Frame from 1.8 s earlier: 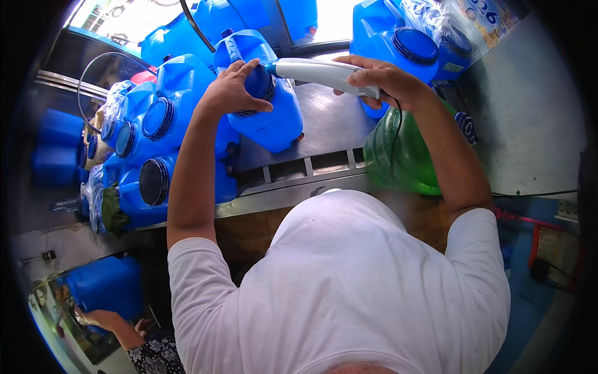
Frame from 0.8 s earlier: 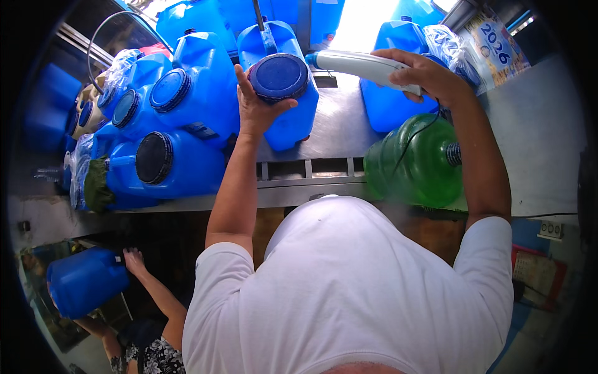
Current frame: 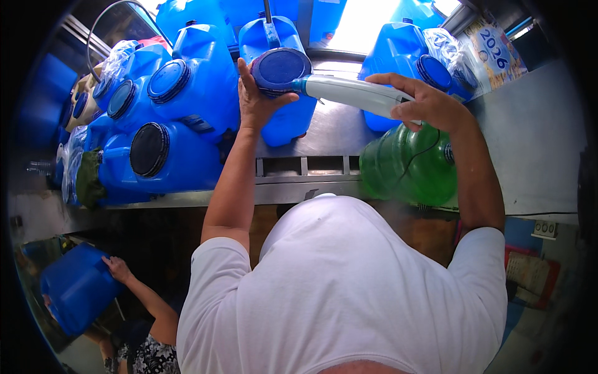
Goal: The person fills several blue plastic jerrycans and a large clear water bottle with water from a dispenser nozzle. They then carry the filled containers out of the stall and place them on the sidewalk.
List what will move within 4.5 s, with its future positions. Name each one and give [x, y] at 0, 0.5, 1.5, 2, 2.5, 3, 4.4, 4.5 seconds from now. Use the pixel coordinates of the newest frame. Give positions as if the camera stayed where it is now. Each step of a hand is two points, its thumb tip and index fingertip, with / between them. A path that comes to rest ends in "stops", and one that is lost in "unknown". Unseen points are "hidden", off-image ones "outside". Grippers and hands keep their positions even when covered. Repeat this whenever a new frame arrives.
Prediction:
white heat gun with teal nozzle: [353, 93] [317, 81] [368, 103] [358, 113] [355, 115] [351, 120] [353, 114] [347, 121]
left hand: [298, 101]/[236, 62] [301, 101]/[237, 61] [252, 79]/[233, 59] [242, 88]/[226, 71] [237, 70]/[226, 61] [244, 72]/[237, 58] [244, 76]/[234, 61] [242, 77]/[235, 65]
right hand: [395, 116]/[369, 83] [351, 98]/[327, 66] [398, 134]/[383, 102] [386, 141]/[373, 112] [385, 144]/[370, 114] [380, 148]/[365, 120] [378, 153]/[370, 118] [376, 157]/[366, 122]

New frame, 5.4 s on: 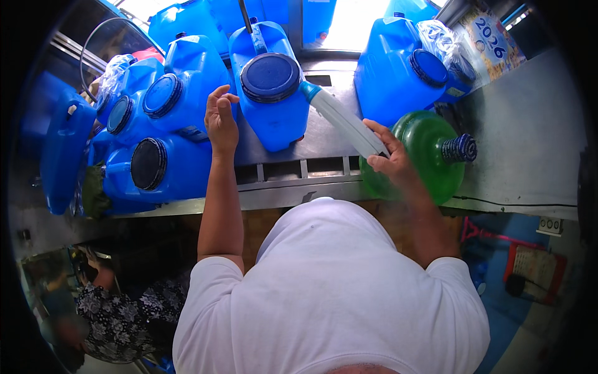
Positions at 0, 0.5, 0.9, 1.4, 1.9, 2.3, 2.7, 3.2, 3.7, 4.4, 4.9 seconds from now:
white heat gun with teal nozzle: [344, 121] [340, 121] [345, 122] [351, 116] [348, 121] [339, 121] [314, 139] [339, 123] [378, 101] [468, 144] [458, 128]
left hand: [227, 91]/[223, 78] [278, 110]/[231, 81] [257, 102]/[217, 73] [268, 105]/[221, 68] [281, 111]/[230, 74] [282, 124]/[231, 83] [280, 137]/[226, 94] [292, 133]/[239, 90] [285, 114]/[243, 78] [251, 101]/[219, 75] [270, 111]/[236, 73]
right hand: [368, 160]/[365, 122] [366, 161]/[363, 122] [373, 160]/[366, 121] [382, 152]/[373, 113] [385, 158]/[370, 118] [374, 160]/[361, 116] [351, 177]/[336, 130] [372, 161]/[362, 118] [408, 138]/[399, 107] [475, 156]/[475, 148] [458, 145]/[466, 139]

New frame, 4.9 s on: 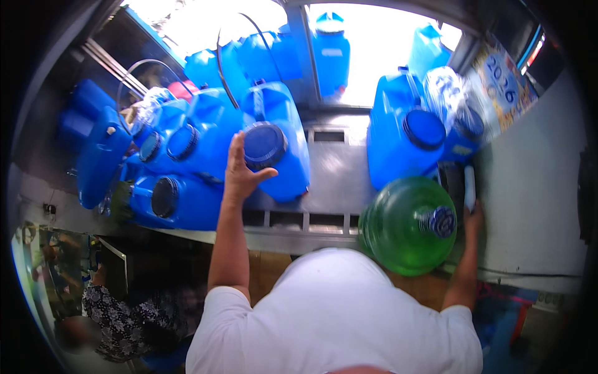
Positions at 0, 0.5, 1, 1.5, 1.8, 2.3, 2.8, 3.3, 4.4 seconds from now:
blue jerrycan with dark blue lid: [274, 142] [274, 142] [275, 137] [277, 136] [274, 139] [290, 147] [288, 149] [289, 150] [301, 137]
metal-framed sliding window pane: [385, 42] [385, 42] [385, 42] [385, 42] [385, 42] [385, 42] [385, 42] [285, 39] [264, 45]
left hand: [266, 170]/[238, 136] [258, 170]/[241, 130] [271, 177]/[278, 133] [282, 173]/[286, 128] [273, 172]/[286, 132] [270, 204]/[263, 152] [273, 201]/[257, 155] [269, 208]/[225, 160] [274, 192]/[252, 141]
right hand: [466, 206]/[477, 199] [413, 120]/[411, 94] [264, 84]/[265, 84] [263, 87]/[264, 84] [259, 82]/[261, 83] [306, 67]/[315, 70] [288, 38]/[288, 35] [352, 26]/[362, 20] [395, 76]/[402, 76]

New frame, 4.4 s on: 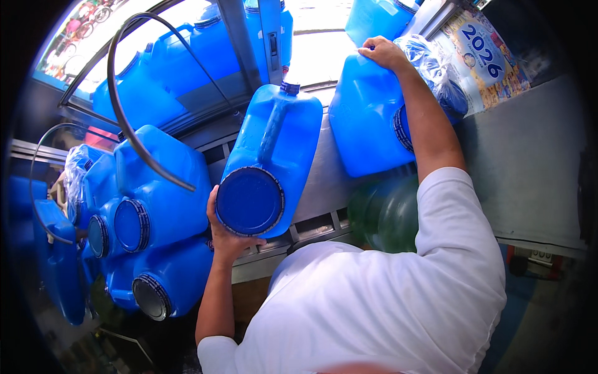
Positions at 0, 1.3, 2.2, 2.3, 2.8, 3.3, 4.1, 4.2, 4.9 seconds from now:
blue jerrycan with dark blue lid: [271, 161] [334, 42] [345, 16] [353, 7] stops
metal-framed sliding window pane: [178, 51] [178, 51] [178, 51] [178, 51] [187, 45] [221, 26] [284, 17] [285, 15] [310, 4]
left hand: [269, 244]/[215, 192] [333, 73]/[293, 47] [341, 25]/[305, 8] [305, 34]/[274, 29] [278, 32]/[257, 35] [309, 32]/[290, 28] [314, 51]/[290, 38] [297, 54]/[267, 44] [250, 58]/[208, 52]
right hand: [361, 51]/[365, 48] [369, 59]/[373, 57] [371, 56]/[374, 56] [376, 52]/[375, 55] [378, 52]/[375, 52] [379, 51]/[375, 51] [379, 53]/[375, 53] [378, 52]/[375, 52] [383, 52]/[380, 51]

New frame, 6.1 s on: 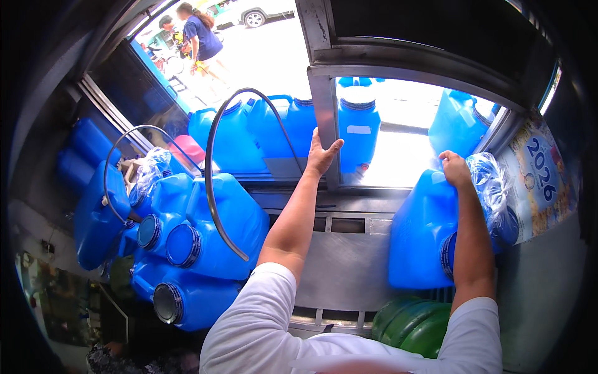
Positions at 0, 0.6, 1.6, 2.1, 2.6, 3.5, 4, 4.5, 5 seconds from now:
left hand: [343, 141]/[315, 129] [306, 313]/[306, 290] [88, 262]/[99, 266] [93, 268]/[105, 261] [109, 257]/[100, 252] [210, 367]/[212, 363] outside outside outside
right hand: [447, 159]/[443, 156] [446, 147]/[443, 143] [339, 329]/[343, 320] [348, 328]/[354, 320] [344, 334]/[351, 330] [352, 318]/[353, 308] [296, 320]/[293, 316] outside outside

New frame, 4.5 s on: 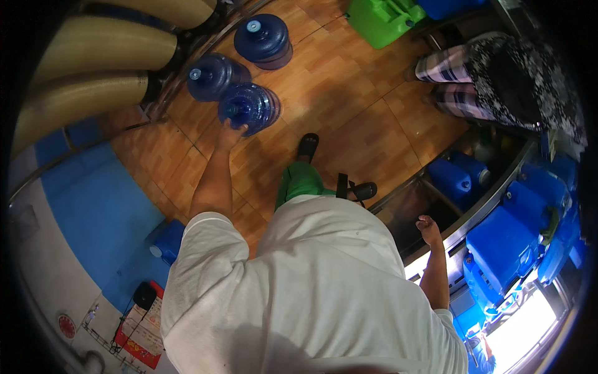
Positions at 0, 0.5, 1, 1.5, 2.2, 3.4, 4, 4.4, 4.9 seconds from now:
large clear blue water bottle: [249, 108] [250, 109] [292, 110] [455, 252] [439, 293] [456, 307] stops
small blue bottle cap: [234, 113] [239, 108] [279, 106] [483, 262] [472, 334] [470, 317] stops
left hand: [249, 128]/[233, 118] [244, 116]/[229, 103] [281, 115]/[281, 99] [465, 267]/[485, 270] [464, 340]/[468, 333] [459, 321]/[474, 319] [459, 320]/[474, 319] [458, 324]/[473, 323] [459, 323]/[472, 324]
right hand: [419, 223]/[421, 218] [406, 203]/[409, 195] [394, 233]/[398, 225] [406, 280]/[410, 278] [423, 321]/[418, 308] [433, 302]/[428, 295] [435, 306]/[430, 298] [451, 303]/[446, 301] [443, 310]/[438, 309]

